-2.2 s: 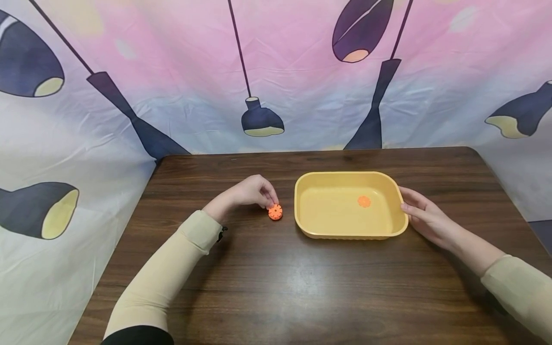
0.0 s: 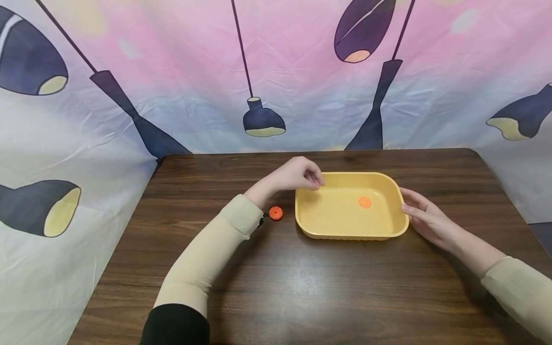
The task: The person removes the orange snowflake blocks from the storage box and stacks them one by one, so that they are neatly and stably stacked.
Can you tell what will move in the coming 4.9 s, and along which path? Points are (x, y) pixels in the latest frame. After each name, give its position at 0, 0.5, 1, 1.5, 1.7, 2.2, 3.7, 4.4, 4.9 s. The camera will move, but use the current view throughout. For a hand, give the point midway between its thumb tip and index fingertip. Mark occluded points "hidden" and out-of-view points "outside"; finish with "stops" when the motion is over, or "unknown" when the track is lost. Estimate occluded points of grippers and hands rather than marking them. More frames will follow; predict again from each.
orange snowflake block: (365, 202) (365, 202) (365, 202) (365, 202) (365, 202) (365, 202) (354, 206) (323, 183) (290, 190)
left hand: (314, 186) (338, 189) (354, 198) (359, 203) (361, 203) (362, 203) (351, 205) (319, 179) (284, 185)

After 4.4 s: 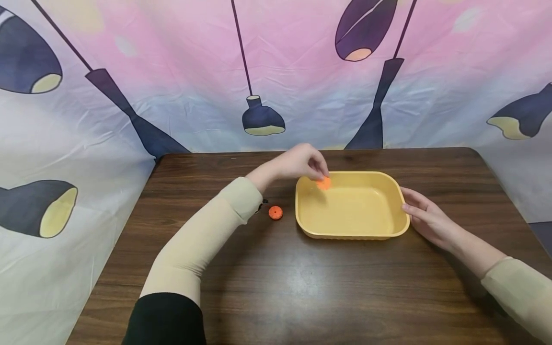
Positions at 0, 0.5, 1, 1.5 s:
orange snowflake block: (323, 182) (290, 190) (275, 204) hidden
left hand: (319, 179) (284, 184) (269, 198) unknown

